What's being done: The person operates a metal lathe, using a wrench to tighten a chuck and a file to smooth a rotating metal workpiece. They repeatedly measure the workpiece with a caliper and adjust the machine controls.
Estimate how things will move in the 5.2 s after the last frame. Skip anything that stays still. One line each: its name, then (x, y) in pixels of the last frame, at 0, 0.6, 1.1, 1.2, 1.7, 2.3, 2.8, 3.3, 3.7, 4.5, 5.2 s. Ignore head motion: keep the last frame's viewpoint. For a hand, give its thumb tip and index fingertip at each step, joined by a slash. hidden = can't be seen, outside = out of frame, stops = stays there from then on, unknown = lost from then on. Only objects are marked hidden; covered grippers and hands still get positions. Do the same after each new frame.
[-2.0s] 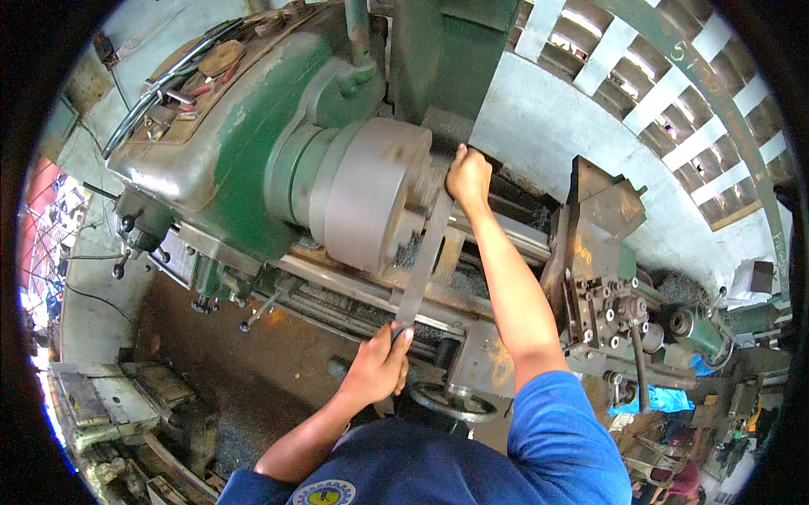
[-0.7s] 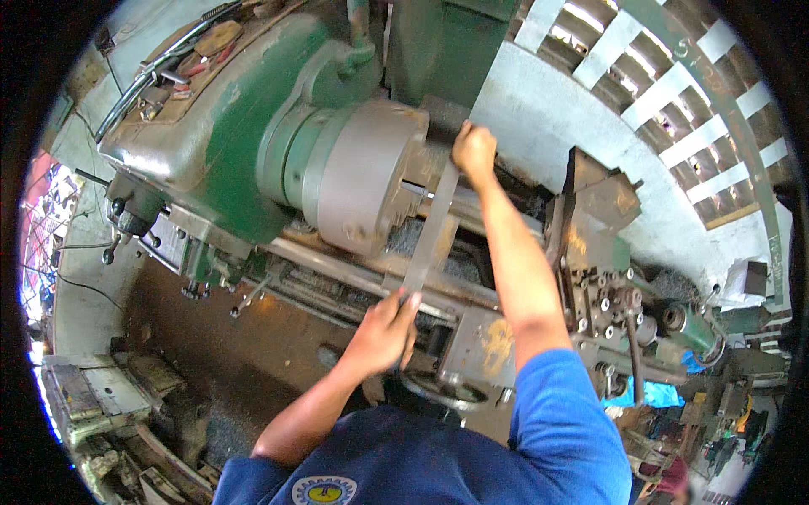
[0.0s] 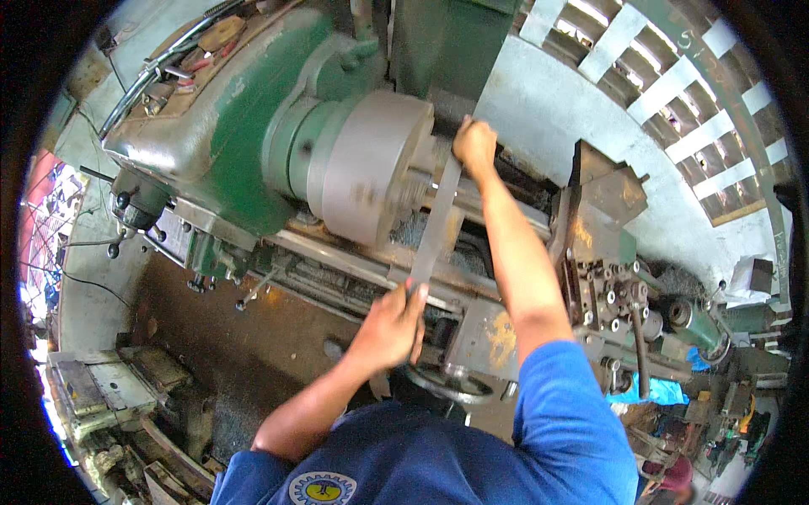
flat metal file with black and orange handle: (437, 223) (438, 231) (442, 217) (432, 229) (441, 219) (447, 225) (448, 214) (447, 228) (444, 212) (441, 231) (455, 254)
left hand: (425, 287)/(422, 304) (426, 289)/(424, 303) (428, 284)/(429, 292) (422, 290)/(420, 306) (425, 281)/(423, 300) (434, 292)/(431, 304) (436, 283)/(435, 295) (434, 287)/(433, 298) (431, 278)/(432, 290) (425, 298)/(421, 307) (433, 345)/(416, 325)
right hand: (465, 115)/(467, 132) (464, 120)/(470, 134) (466, 121)/(470, 135) (464, 120)/(466, 133) (472, 117)/(473, 133) (473, 120)/(478, 136) (466, 122)/(479, 133) (465, 123)/(475, 135) (464, 117)/(475, 127) (464, 129)/(475, 141) (503, 140)/(493, 152)

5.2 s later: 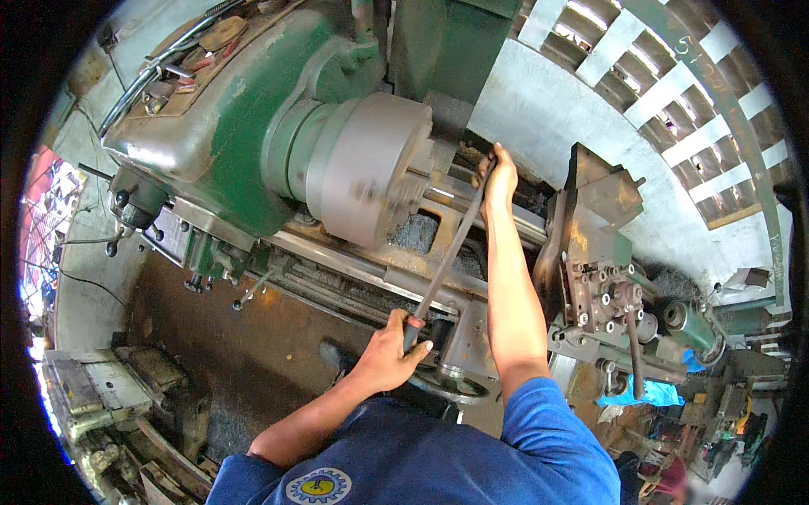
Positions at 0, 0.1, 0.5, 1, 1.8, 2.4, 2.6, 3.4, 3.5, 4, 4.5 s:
flat metal file with black and orange handle: (451, 256) (447, 255) (431, 250) (436, 248) (437, 250) (451, 252) (447, 243) (453, 212) (462, 208) (446, 221) (435, 239)
left hand: (429, 346)/(412, 326) (426, 346)/(406, 326) (397, 330)/(387, 325) (415, 313)/(408, 311) (411, 320)/(403, 317) (423, 326)/(411, 321) (422, 311)/(412, 307) (436, 272)/(422, 270) (441, 274)/(429, 270) (429, 277)/(416, 270) (416, 311)/(406, 306)
right hand: (500, 143)/(490, 155) (493, 144)/(484, 157) (481, 142)/(474, 160) (473, 126)/(475, 141) (477, 133)/(479, 147) (492, 131)/(489, 145) (482, 129)/(481, 142) (492, 106)/(492, 122) (506, 100)/(501, 116) (480, 112)/(482, 129) (471, 127)/(473, 141)

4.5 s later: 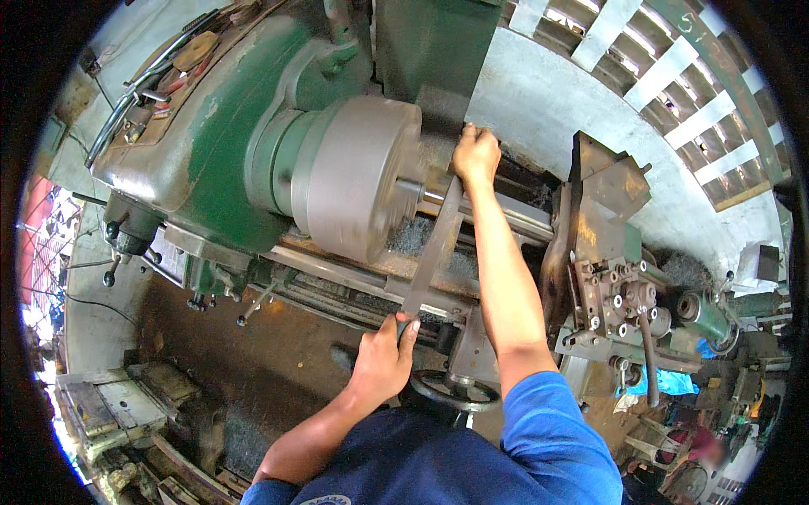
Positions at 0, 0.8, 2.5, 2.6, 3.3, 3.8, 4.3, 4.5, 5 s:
flat metal file with black and orange handle: (435, 245) (450, 208) (439, 265) (436, 263) (429, 264) (446, 254) (460, 219) (437, 260) (445, 241)
left hand: (419, 323)/(408, 317) (435, 278)/(422, 269) (418, 367)/(416, 359) (414, 371)/(413, 365) (415, 367)/(411, 360) (428, 342)/(423, 343) (453, 301)/(443, 311) (426, 349)/(420, 355) (428, 332)/(424, 332)
right hand: (466, 123)/(469, 137) (489, 102)/(490, 115) (484, 143)/(478, 160) (478, 142)/(472, 161) (464, 138)/(456, 159) (492, 126)/(479, 139) (490, 103)/(482, 117) (478, 124)/(465, 140) (483, 120)/(471, 131)

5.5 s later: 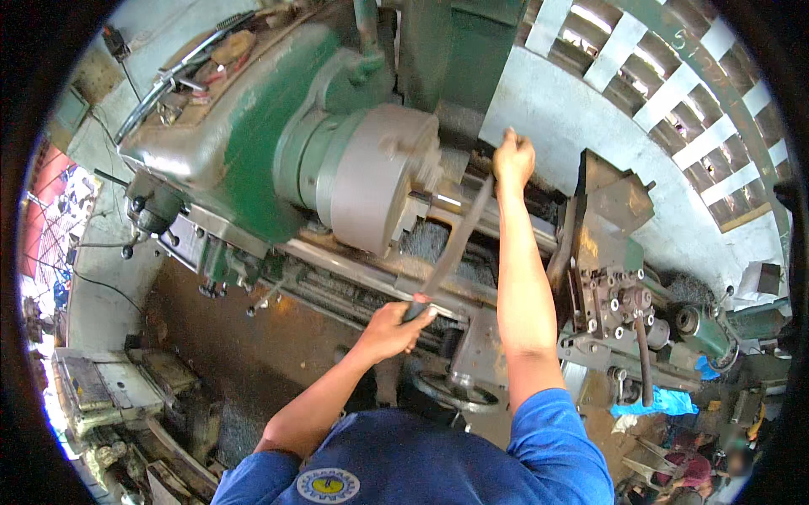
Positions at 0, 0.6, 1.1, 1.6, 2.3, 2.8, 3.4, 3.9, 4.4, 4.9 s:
flat metal file with black and orange handle: (460, 237) (446, 230) (445, 249) (447, 255) (452, 248) (473, 208) (438, 234) (433, 247) (454, 243) (216, 279)
left hand: (432, 313)/(422, 321) (428, 292)/(423, 324) (417, 318)/(414, 342) (414, 332)/(409, 357) (422, 326)/(420, 355) (446, 259)/(440, 292) (411, 302)/(410, 332) (411, 310)/(411, 339) (430, 302)/(425, 331) (186, 347)/(184, 324)
right hand: (507, 129)/(507, 142) (471, 118)/(480, 133) (477, 131)/(478, 150) (482, 133)/(482, 152) (484, 123)/(485, 141) (504, 110)/(505, 127) (470, 126)/(473, 141) (466, 132)/(470, 147) (483, 138)/(488, 147) (767, 240)/(743, 192)

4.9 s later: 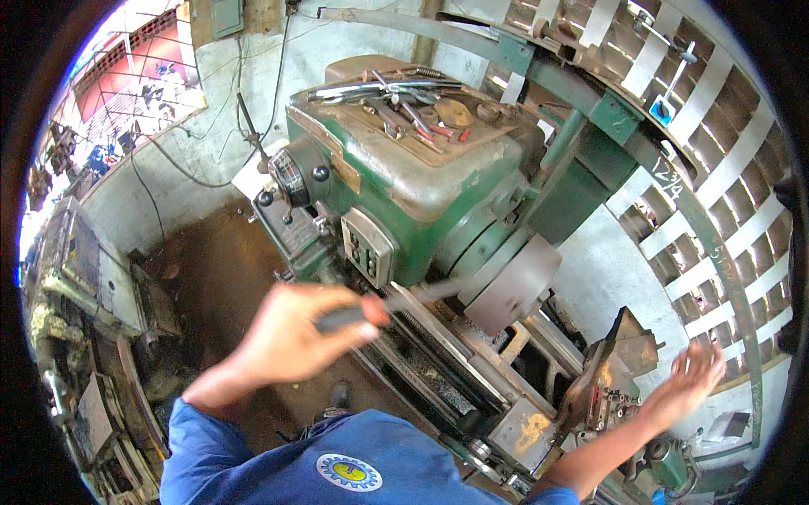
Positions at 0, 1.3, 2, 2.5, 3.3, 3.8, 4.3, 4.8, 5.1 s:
flat metal file with black and orange handle: (423, 294) (392, 96) stops
micrometer: hidden hidden hidden hidden hidden hidden (423, 80) (424, 54) (458, 183)
lathe control lever with ball knob: hidden (339, 319) (346, 337) (335, 320) stops
left hand: (377, 332)/(375, 312) (316, 334)/(311, 315) (325, 357)/(317, 354) (358, 173)/(345, 178) (322, 108)/(313, 133) (423, 87)/(406, 87) (415, 65)/(413, 63) (406, 43)/(403, 41) (407, 161)/(419, 132)
right hand: (721, 364)/(716, 344) (403, 399)/(415, 399) (397, 438)/(401, 444) (395, 380)/(402, 385) (386, 374)/(396, 377) (379, 386)/(390, 391) (393, 413)/(402, 419) (400, 372)/(421, 367) (511, 269)/(528, 220)

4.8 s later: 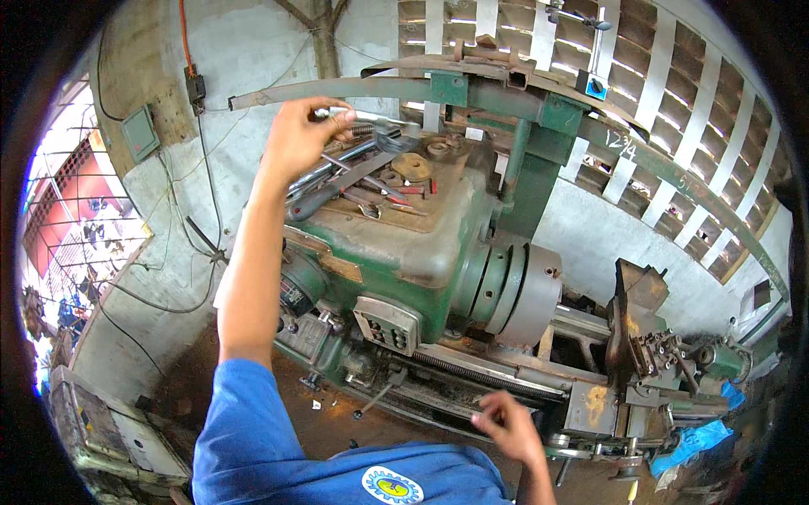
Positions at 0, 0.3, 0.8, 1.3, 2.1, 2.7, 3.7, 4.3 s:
micrometer: (373, 122) (497, 264) (578, 335) (600, 331) (598, 352) (609, 335) (556, 327) (555, 328)
left hand: (354, 118)/(345, 116) (456, 267)/(448, 231) (533, 340)/(529, 322) (561, 342)/(553, 312) (570, 364)/(577, 337) (575, 329)/(587, 338) (558, 270)/(554, 253) (560, 271)/(555, 252)
right hand: (473, 419)/(485, 405) (568, 315)/(549, 260) (622, 320)/(638, 268) (646, 319)/(652, 263) (645, 325)/(650, 287) (637, 340)/(624, 323) (566, 304)/(563, 307) (568, 305)/(570, 308)

